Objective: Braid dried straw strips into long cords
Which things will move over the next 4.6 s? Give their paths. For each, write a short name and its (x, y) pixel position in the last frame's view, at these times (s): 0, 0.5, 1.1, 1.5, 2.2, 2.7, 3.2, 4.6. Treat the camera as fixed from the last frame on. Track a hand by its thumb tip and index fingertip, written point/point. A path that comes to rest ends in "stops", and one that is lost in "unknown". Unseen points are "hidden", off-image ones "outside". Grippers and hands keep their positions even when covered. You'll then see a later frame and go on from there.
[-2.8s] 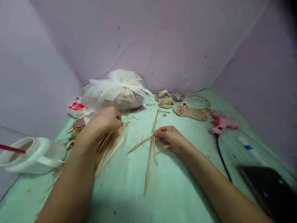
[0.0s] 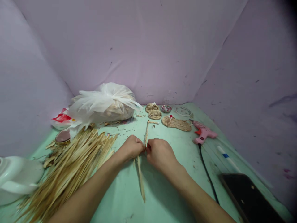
left hand: (141, 151)/(141, 152) (142, 150)/(143, 152) (141, 152)/(142, 153) (138, 153)/(138, 157) (140, 143)/(141, 144) (140, 151)/(140, 153) (141, 152)/(139, 150) (151, 166)/(153, 163)
right hand: (150, 151)/(148, 151) (144, 162)/(144, 163) (145, 149)/(145, 151) (144, 149)/(144, 153) (144, 149)/(146, 152) (147, 149)/(146, 153) (147, 153)/(145, 157) (145, 152)/(144, 150)

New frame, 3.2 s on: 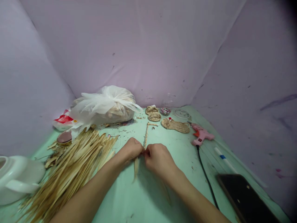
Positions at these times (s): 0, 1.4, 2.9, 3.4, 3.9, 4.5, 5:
dried straw strip: hidden hidden hidden (100, 182) (128, 181) stops
left hand: (142, 153)/(139, 151) (151, 166)/(153, 164) (129, 147)/(126, 151) (115, 151)/(112, 154) (141, 154)/(140, 155) stops
right hand: (147, 154)/(145, 158) (145, 152)/(144, 151) (144, 150)/(145, 151) (144, 150)/(144, 151) (144, 149)/(146, 153) (144, 149)/(146, 150) (147, 153)/(142, 153)

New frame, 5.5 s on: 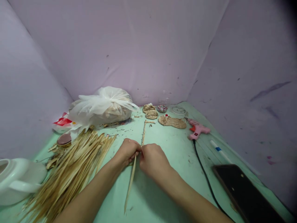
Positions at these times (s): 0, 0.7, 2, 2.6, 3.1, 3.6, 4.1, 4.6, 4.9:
dried straw strip: (131, 181) (127, 182) (145, 184) (164, 176) (164, 172) (160, 167) (159, 170) (159, 173) (159, 174)
left hand: (139, 151)/(140, 151) (141, 149)/(137, 151) (146, 149)/(141, 144) (143, 149)/(143, 144) (140, 152)/(142, 151) (141, 152)/(140, 153) (138, 154)/(139, 154) stops
right hand: (142, 157)/(140, 158) (145, 147)/(144, 149) (144, 149)/(144, 146) (143, 151)/(142, 149) (142, 150)/(142, 150) (142, 149)/(142, 151) (143, 154)/(142, 157) (140, 157)/(137, 159) (145, 147)/(145, 151)

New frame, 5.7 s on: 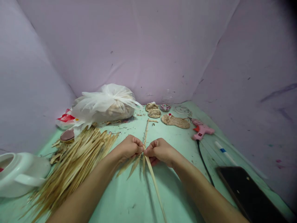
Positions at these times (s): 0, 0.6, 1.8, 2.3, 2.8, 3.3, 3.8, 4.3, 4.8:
dried straw strip: (155, 186) (155, 185) (163, 182) (166, 181) hidden hidden hidden hidden hidden
left hand: (143, 151)/(143, 153) (143, 151)/(144, 153) (141, 152)/(139, 155) (139, 144)/(140, 143) (142, 153)/(141, 154) (142, 152)/(143, 154) (143, 154)/(139, 152) (140, 152)/(141, 153) (141, 154)/(140, 157)
right hand: (145, 154)/(147, 155) (143, 148)/(146, 144) (141, 148)/(143, 149) (143, 150)/(143, 150) (144, 151)/(145, 153) (151, 151)/(148, 154) (147, 165)/(142, 160) (150, 147)/(149, 148) (143, 151)/(146, 156)

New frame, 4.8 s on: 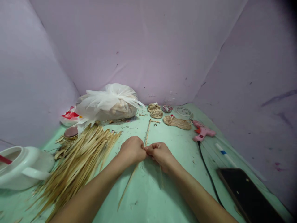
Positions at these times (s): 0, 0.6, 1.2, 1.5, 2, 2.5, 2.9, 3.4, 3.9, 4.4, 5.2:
left hand: (143, 153)/(142, 156) (148, 155)/(148, 158) (150, 155)/(149, 158) (146, 155)/(146, 159) (147, 158)/(150, 157) (147, 155)/(146, 157) (144, 156)/(144, 160) (154, 174)/(156, 171) (152, 148)/(151, 154) (145, 158)/(146, 159) unknown
right hand: (145, 150)/(148, 155) (146, 152)/(148, 152) (149, 154)/(149, 156) (155, 156)/(152, 156) (148, 167)/(145, 159) (154, 149)/(152, 149) (148, 155)/(149, 157) (150, 157)/(149, 156) (148, 154)/(150, 157) (154, 155)/(151, 158) (130, 139)/(128, 140)

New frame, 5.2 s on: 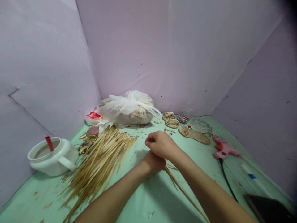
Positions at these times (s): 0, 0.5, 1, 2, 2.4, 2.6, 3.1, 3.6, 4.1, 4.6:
braided straw cord: hidden hidden (164, 150) (167, 152) (167, 153) (167, 153) (168, 153) stops
dried straw strip: hidden (133, 157) (173, 146) (182, 189) (179, 207) (178, 208) (158, 197) (158, 198) (157, 195) (157, 194)
right hand: (149, 144)/(147, 145) (137, 138)/(138, 138) (164, 116)/(168, 118) (170, 165)/(169, 164) (171, 166)/(169, 168) (170, 168)/(167, 170) (171, 171)/(165, 173) (176, 177)/(169, 177) (177, 172)/(171, 170) (170, 167)/(170, 169)

